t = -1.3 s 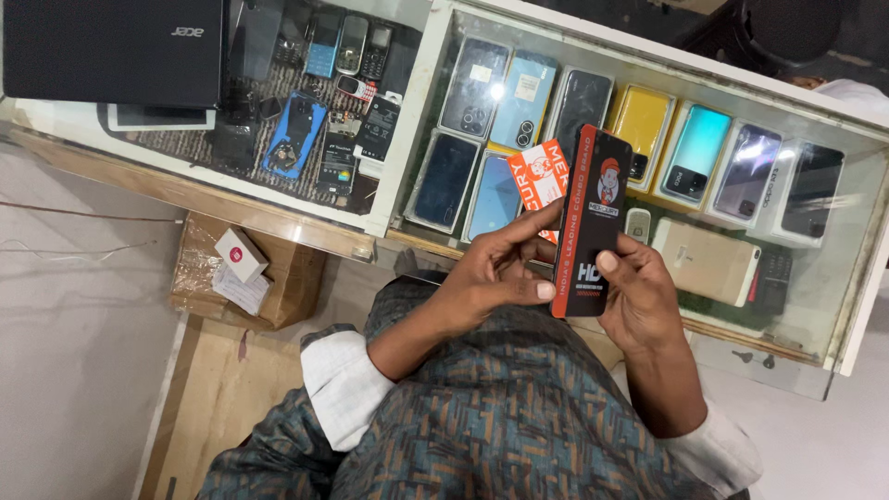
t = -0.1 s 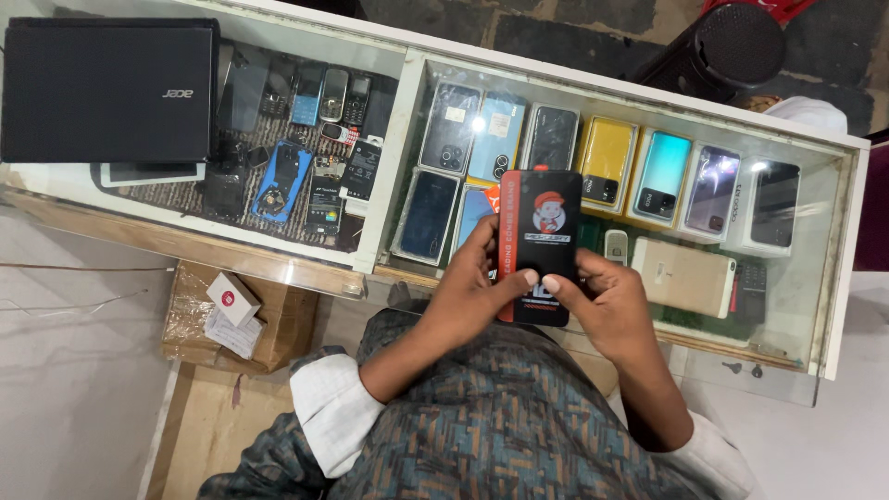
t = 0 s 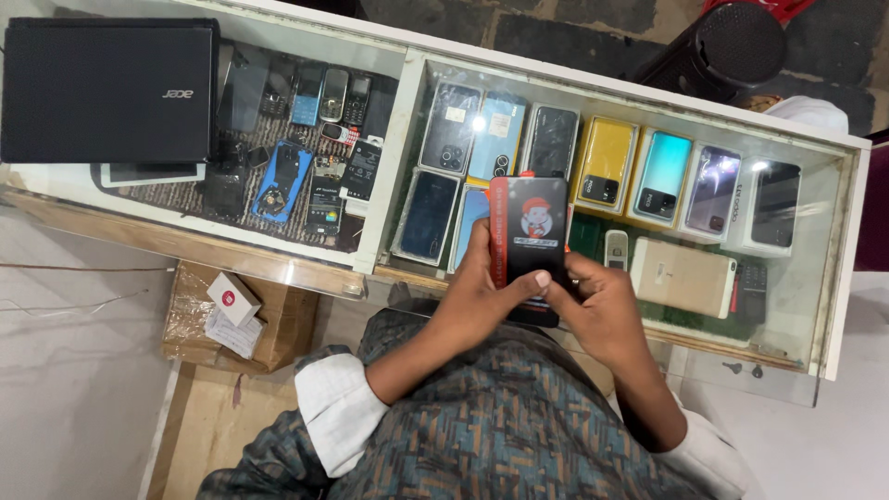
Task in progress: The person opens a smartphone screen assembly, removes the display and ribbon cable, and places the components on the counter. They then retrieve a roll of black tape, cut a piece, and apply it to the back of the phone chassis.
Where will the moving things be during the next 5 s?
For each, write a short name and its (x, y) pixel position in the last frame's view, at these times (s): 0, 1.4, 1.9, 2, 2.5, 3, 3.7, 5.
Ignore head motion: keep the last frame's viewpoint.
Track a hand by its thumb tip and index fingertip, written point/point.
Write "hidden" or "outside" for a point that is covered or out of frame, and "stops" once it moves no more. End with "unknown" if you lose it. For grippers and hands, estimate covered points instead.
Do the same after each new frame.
smartphone with black and red screen protector: (529, 250) (521, 272) (529, 263) (530, 260) (533, 261) (522, 267) (520, 272) (526, 269)
left hand: (544, 276)/(516, 222) (544, 307)/(530, 236) (554, 294)/(531, 234) (553, 287)/(527, 235) (520, 258)/(525, 235) (550, 295)/(523, 237) stops
right hand: (540, 281)/(535, 271) (549, 293)/(552, 287) (566, 277)/(562, 268) (572, 265)/(564, 255) (574, 267)/(568, 257) (562, 277)/(557, 269) stops

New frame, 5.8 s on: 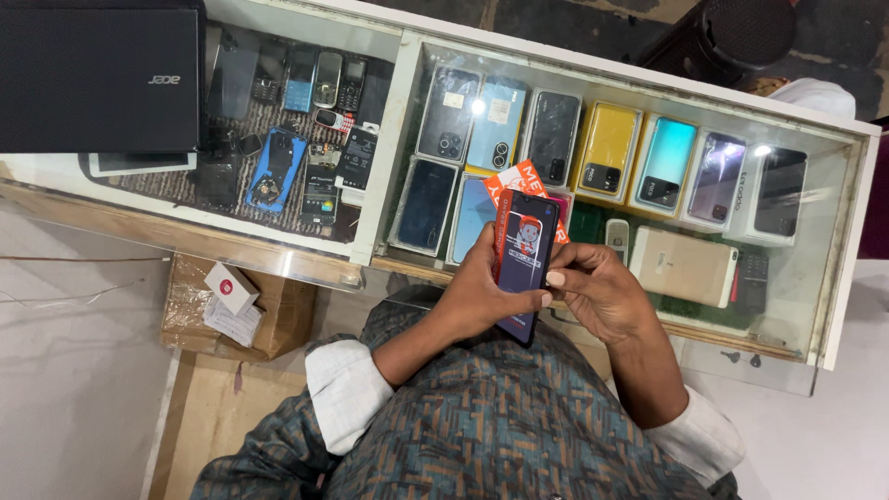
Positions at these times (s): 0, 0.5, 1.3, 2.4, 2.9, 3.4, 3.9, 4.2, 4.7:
left hand: (548, 298)/(526, 233) (550, 295)/(527, 231) (529, 256)/(530, 229) (545, 290)/(529, 228) (548, 289)/(533, 227) (553, 292)/(534, 229) (553, 295)/(535, 231) (553, 296)/(535, 228) (543, 283)/(534, 227)
right hand: (557, 274)/(555, 268) (557, 272)/(556, 265) (593, 230)/(578, 225) (556, 273)/(555, 266) (557, 271)/(557, 263) (564, 275)/(562, 266) (562, 277)/(562, 268) (562, 277)/(562, 270) (603, 227)/(582, 209)

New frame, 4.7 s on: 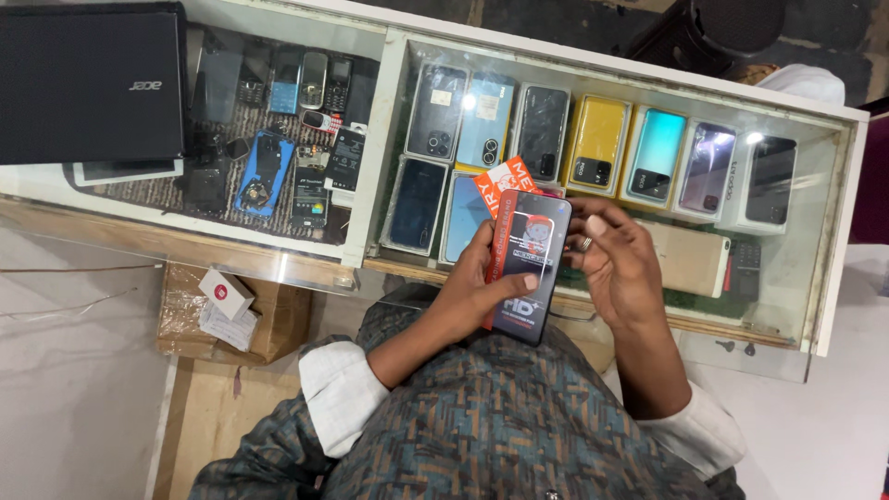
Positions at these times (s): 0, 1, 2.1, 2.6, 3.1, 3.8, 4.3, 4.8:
left hand: (534, 281)/(525, 224) (548, 305)/(527, 229) stops
right hand: (593, 223)/(572, 205) (568, 278)/(560, 266) (557, 283)/(558, 281) stops

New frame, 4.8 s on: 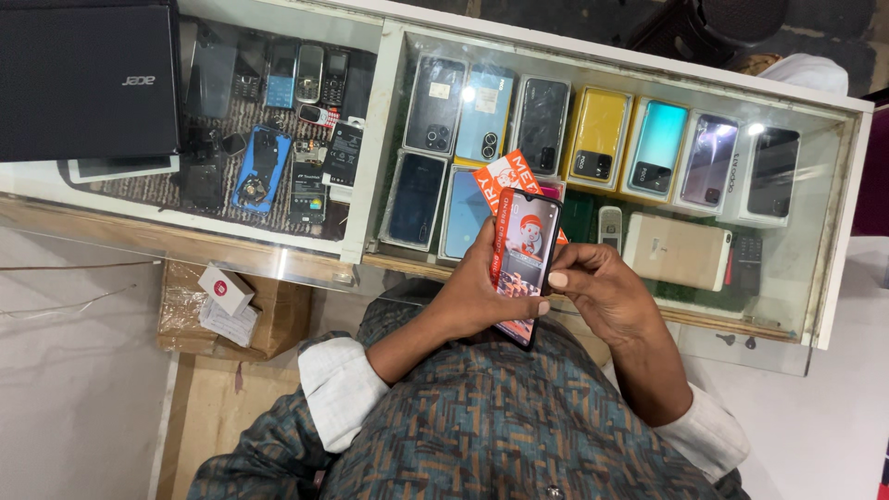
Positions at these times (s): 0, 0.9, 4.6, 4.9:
smartphone with black and red screen protector: (524, 267) (532, 260) (523, 224) (542, 221)
left hand: (547, 307)/(526, 218) (525, 266)/(530, 220) (519, 213)/(521, 186) (539, 219)/(541, 181)
right hand: (558, 275)/(557, 273) (601, 248)/(569, 263) outside (582, 230)/(596, 200)

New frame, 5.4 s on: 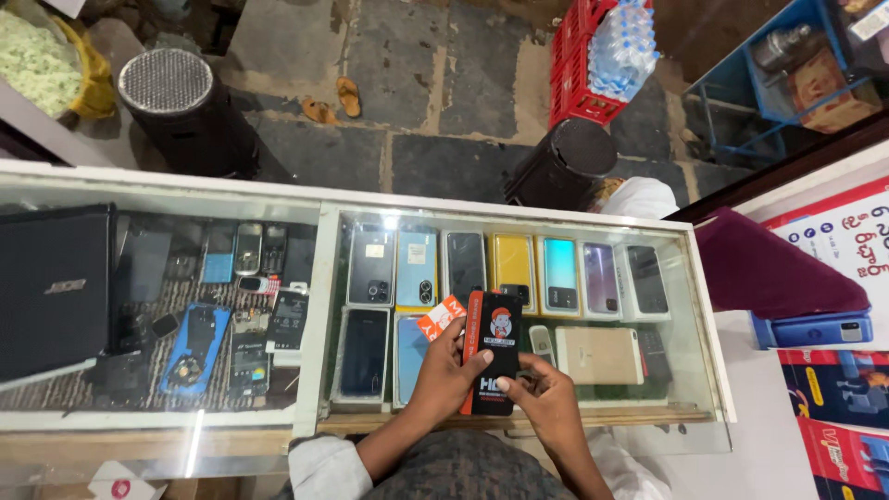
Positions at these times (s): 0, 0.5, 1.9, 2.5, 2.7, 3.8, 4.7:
smartphone with black and red screen protector: (492, 353) (474, 351) (468, 349) (472, 352) (470, 353) (471, 337) (465, 345)
left hand: (491, 354)/(487, 321) (476, 383)/(458, 318) (479, 369)/(466, 327) (475, 364)/(477, 339) (475, 366)/(475, 338) (484, 377)/(447, 309) (476, 390)/(452, 311)
right hand: (503, 381)/(504, 359) (490, 377)/(487, 355) (491, 397)/(491, 381) (484, 390)/(501, 383) (482, 392)/(498, 384) (493, 388)/(493, 362) (486, 424)/(509, 369)

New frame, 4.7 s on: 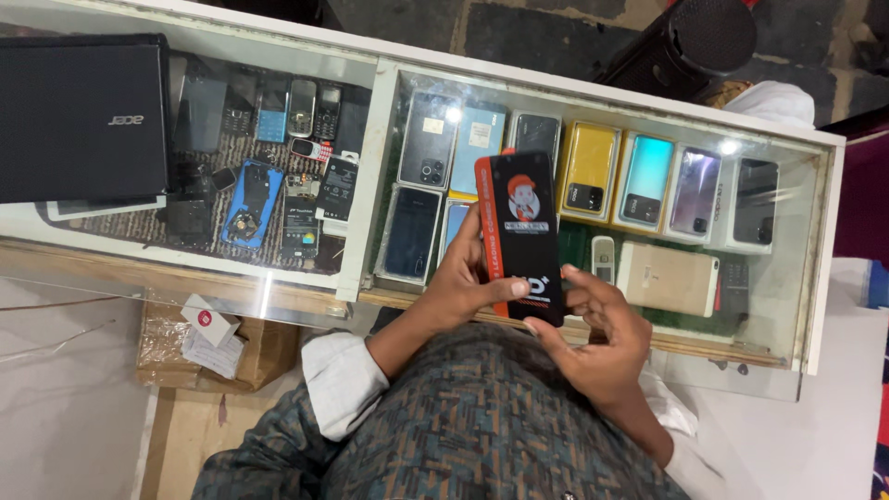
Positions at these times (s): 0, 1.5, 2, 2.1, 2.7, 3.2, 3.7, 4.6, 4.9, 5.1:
smartphone with black and red screen protector: (522, 237) (560, 259) (570, 278) (573, 285) (574, 285) (549, 276) (535, 273) (541, 265) (546, 273) (557, 279)
left hand: (527, 285)/(513, 197) (539, 310)/(543, 223) (535, 328)/(564, 248) (535, 333)/(570, 258) (534, 335)/(571, 257) (538, 318)/(547, 233) (532, 313)/(525, 227) (547, 307)/(533, 224) (552, 316)/(528, 230) (563, 322)/(535, 234)
right hand: (530, 322)/(568, 270) (561, 294)/(555, 272) (591, 293)/(594, 238) (601, 290)/(600, 241) (595, 272)/(603, 256) (587, 268)/(579, 238) (573, 276)/(574, 259) outside outside outside

